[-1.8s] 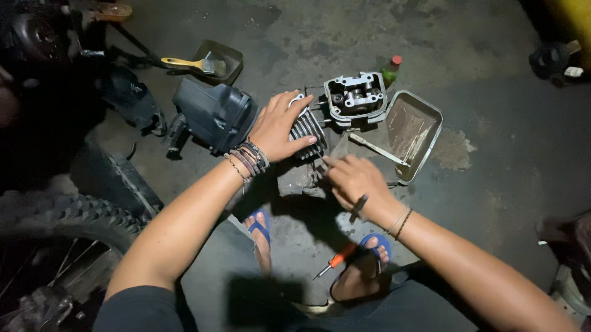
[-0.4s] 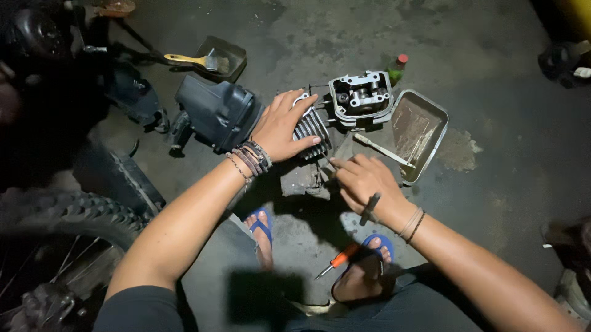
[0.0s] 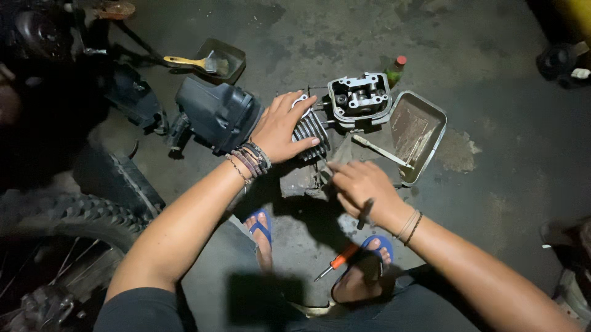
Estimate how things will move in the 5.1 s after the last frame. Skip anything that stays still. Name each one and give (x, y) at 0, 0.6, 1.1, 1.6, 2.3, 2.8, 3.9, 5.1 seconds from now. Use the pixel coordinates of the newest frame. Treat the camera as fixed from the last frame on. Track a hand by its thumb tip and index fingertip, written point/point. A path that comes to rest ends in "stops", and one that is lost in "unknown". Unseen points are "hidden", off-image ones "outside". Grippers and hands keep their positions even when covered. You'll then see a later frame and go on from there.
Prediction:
right hand: (338, 197)/(341, 187) (337, 198)/(339, 187) (330, 191)/(335, 187) (330, 185)/(333, 186) (330, 191)/(332, 185) (330, 193)/(328, 184) (331, 195)/(336, 186) (337, 190)/(340, 188)

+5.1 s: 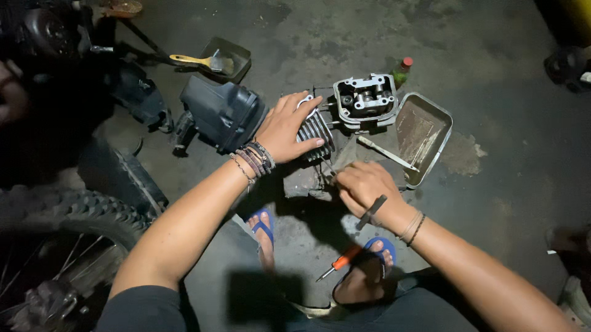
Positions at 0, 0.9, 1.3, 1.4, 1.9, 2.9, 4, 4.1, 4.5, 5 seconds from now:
dark metal T-handle tool: (370, 212) (365, 216) (363, 214) (364, 217) (361, 214) (365, 214) (354, 218) (357, 212) (353, 220) (353, 222)
right hand: (341, 192)/(343, 189) (337, 197)/(339, 191) (336, 190)/(336, 187) (335, 197)/(337, 194) (331, 193)/(328, 182) (336, 196)/(340, 191) (332, 197)/(330, 188) (332, 192)/(333, 186) (330, 199)/(331, 196) (331, 203)/(330, 197)

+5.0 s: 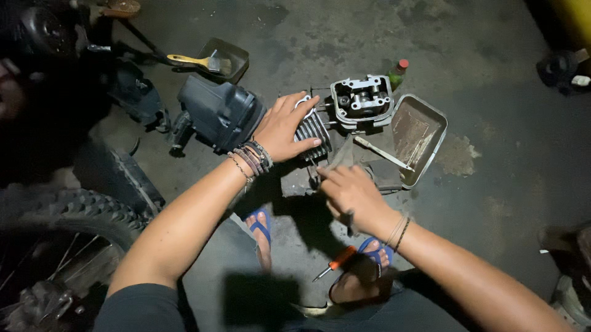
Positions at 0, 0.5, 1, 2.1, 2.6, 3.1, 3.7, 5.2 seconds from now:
dark metal T-handle tool: (349, 221) (352, 225) (366, 213) (354, 232) (357, 221) (359, 219) (367, 212) (361, 210)
left hand: (320, 141)/(318, 97) (316, 145)/(317, 96) (316, 142)/(314, 97) (317, 145)/(308, 89) (317, 143)/(308, 89) (317, 144)/(308, 90) (314, 138)/(308, 91) (298, 115)/(304, 92)
right hand: (328, 203)/(326, 196) (320, 201)/(325, 196) (329, 187)/(328, 183) (324, 206)/(329, 199) (330, 196)/(332, 192) (330, 201)/(333, 191) (334, 192)/(331, 187) (327, 181)/(333, 177)

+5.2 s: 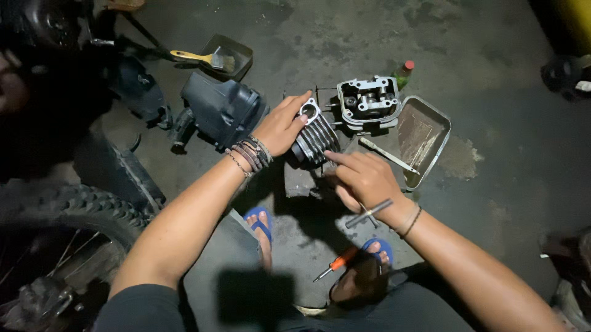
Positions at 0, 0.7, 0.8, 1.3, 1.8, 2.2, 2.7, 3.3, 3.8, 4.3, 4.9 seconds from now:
dark metal T-handle tool: (368, 213) (351, 217) (356, 215) (360, 212) (366, 209) (367, 207) (356, 204) (349, 197) (354, 193) (354, 199) (358, 200)
left hand: (305, 115)/(310, 92) (306, 118)/(310, 96) (304, 117)/(309, 97) (306, 116)/(310, 94) (306, 116)/(309, 94) (305, 116)/(309, 94) (298, 113)/(306, 94) (298, 113)/(301, 92) (299, 117)/(306, 97) (302, 118)/(310, 101) (304, 121)/(310, 105)
right hand: (333, 183)/(339, 179) (324, 183)/(328, 178) (327, 184)/(329, 177) (328, 183)/(333, 177) (332, 180)/(333, 179) (332, 181)/(330, 175) (323, 181)/(328, 172) (319, 168)/(323, 164) (320, 168)/(326, 165) (320, 169)/(323, 164) (325, 166)/(327, 164)

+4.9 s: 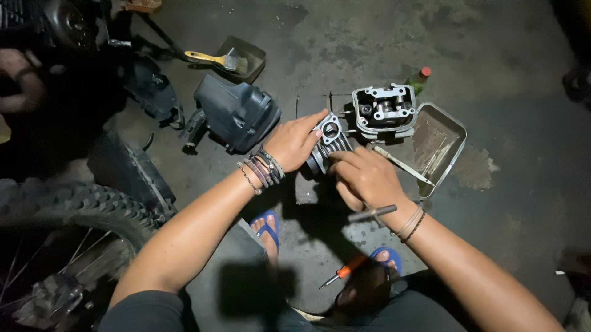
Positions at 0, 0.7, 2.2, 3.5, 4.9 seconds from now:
dark metal T-handle tool: (372, 213) (369, 216) (377, 201) (364, 216) (402, 209)
right hand: (339, 177)/(341, 175) (335, 186)/(340, 182) (341, 176)/(336, 171) (335, 188)/(338, 178) (362, 181)/(364, 183)

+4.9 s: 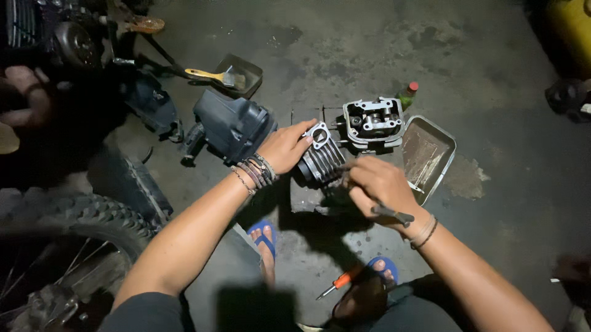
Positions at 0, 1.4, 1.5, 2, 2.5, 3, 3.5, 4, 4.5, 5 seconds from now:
dark metal T-handle tool: (391, 213) (361, 216) (368, 208) (351, 221) (379, 197) (365, 212) (381, 220) (375, 218) (403, 206) (377, 209)
left hand: (308, 138)/(314, 123) (310, 137)/(318, 122) (311, 137)/(319, 122) (310, 138)/(319, 122) (311, 138)/(321, 122) (310, 137)/(320, 122) (311, 138)/(320, 122) (312, 138)/(320, 122) (314, 141)/(319, 123) (317, 148)/(322, 124)
right hand: (352, 188)/(354, 190) (331, 182)/(327, 180) (335, 180)/(329, 179) (329, 184)/(331, 182) (341, 181)/(340, 180) (335, 180)/(338, 179) (347, 192)/(351, 192) (345, 191)/(351, 194) (358, 177)/(354, 183) (343, 179)/(340, 176)

